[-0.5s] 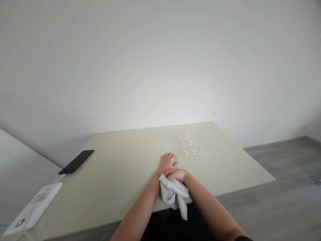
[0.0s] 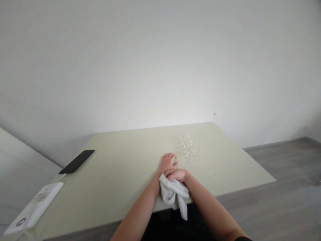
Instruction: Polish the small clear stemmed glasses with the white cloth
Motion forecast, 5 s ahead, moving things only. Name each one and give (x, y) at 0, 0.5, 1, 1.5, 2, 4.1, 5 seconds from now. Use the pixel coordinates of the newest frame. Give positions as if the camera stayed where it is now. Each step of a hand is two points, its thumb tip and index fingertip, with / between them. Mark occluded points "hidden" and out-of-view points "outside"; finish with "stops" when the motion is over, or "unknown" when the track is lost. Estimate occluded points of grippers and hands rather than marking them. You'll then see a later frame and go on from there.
bunch of clear stemmed glasses: (188, 141) (188, 141) (188, 141) (188, 141) (152, 137) (128, 147) (128, 147)
bunch of clear stemmed glasses: (190, 153) (190, 153) (190, 153) (190, 153) (190, 153) (188, 154) (126, 164)
left hand: (177, 164)/(177, 158) (177, 163)/(177, 158) (177, 142)/(179, 140) (184, 137)/(187, 136) (152, 133)/(152, 132) (188, 148)/(190, 149) (123, 161)/(124, 160)

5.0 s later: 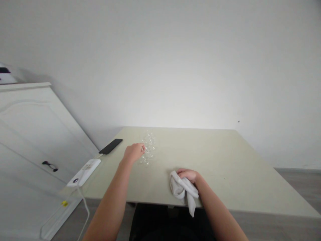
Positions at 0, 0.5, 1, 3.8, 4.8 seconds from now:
white cloth: (184, 188) (183, 189) (174, 179) (187, 164) (189, 166)
small clear stemmed glass: hidden hidden hidden (168, 156) (184, 165)
left hand: (143, 152)/(144, 152) (143, 149)/(143, 147) (171, 165)/(171, 166) (172, 156)/(168, 151) (183, 163)/(184, 158)
right hand: (178, 180)/(174, 178) (179, 180)/(174, 180) (176, 165)/(174, 167) (188, 156)/(182, 160) (185, 160)/(184, 162)

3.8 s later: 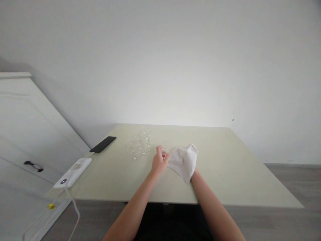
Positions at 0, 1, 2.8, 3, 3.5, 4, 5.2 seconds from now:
small clear stemmed glass: (165, 154) (180, 162) (179, 161) (179, 162) (180, 163) (180, 164) hidden
left hand: (168, 153)/(164, 148) (179, 160)/(181, 155) (181, 159)/(180, 156) (181, 159)/(182, 155) (180, 158)/(181, 154) (181, 159)/(182, 155) (180, 158)/(179, 155)
right hand: (185, 154)/(179, 157) (182, 158)/(181, 159) (180, 163)/(182, 157) (184, 158)/(182, 157) (182, 158)/(182, 156) (185, 158)/(183, 159) (181, 162)/(182, 154)

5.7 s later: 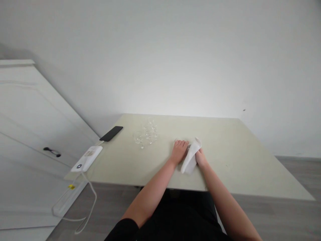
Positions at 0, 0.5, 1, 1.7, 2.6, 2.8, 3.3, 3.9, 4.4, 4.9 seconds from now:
white cloth: (189, 154) (190, 157) (189, 154) (188, 150) (190, 154) (192, 157) (191, 158) (191, 158) (190, 158) (187, 161)
small clear stemmed glass: (187, 149) hidden hidden hidden (186, 148) (187, 152) hidden hidden hidden (180, 137)
left hand: (187, 148)/(188, 144) (188, 149)/(190, 145) (186, 147)/(187, 143) (186, 147)/(187, 145) (184, 146)/(185, 144) (186, 150)/(189, 147) (185, 149)/(188, 147) (186, 150)/(188, 148) (184, 147)/(186, 147) (184, 139)/(179, 135)

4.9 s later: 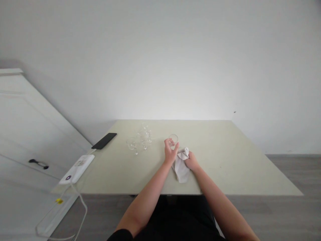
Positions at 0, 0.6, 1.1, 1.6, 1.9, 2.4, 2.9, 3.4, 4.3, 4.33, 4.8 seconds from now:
white cloth: (182, 165) (184, 172) (184, 172) (184, 168) (184, 165) (182, 160) (183, 161) (182, 161) (181, 159) (183, 161) (180, 159)
small clear stemmed glass: (173, 142) (200, 134) stops
small clear stemmed glass: (132, 145) (132, 145) (132, 145) (132, 145) (132, 145) (132, 145) (125, 149) (176, 154) hidden hidden hidden
left hand: (178, 143)/(172, 139) (204, 139)/(199, 136) (205, 138)/(200, 135) (199, 136)/(195, 131) (197, 132)/(196, 128) (142, 146)/(119, 147) (133, 148)/(124, 146) (179, 154)/(181, 151) stops
right hand: (182, 155)/(181, 156) (183, 155)/(181, 154) (183, 154)/(181, 152) (182, 154)/(180, 152) (186, 148)/(183, 147) (184, 149)/(182, 149) (185, 149)/(183, 150) (183, 153)/(181, 150) (182, 155)/(181, 151) (183, 153)/(182, 150) (181, 154)/(180, 150)

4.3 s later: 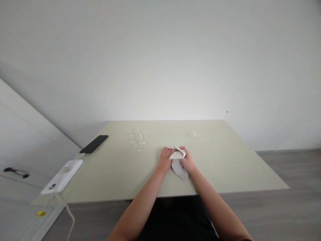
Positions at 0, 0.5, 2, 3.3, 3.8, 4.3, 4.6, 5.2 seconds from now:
white cloth: (178, 162) (176, 160) (177, 164) (180, 161) (176, 167) (176, 170) stops
small clear stemmed glass: hidden hidden hidden (165, 149) (172, 149) stops
right hand: (178, 154)/(177, 151) (176, 155)/(175, 151) (176, 159)/(174, 155) (177, 155)/(176, 151) (174, 157)/(172, 158) stops

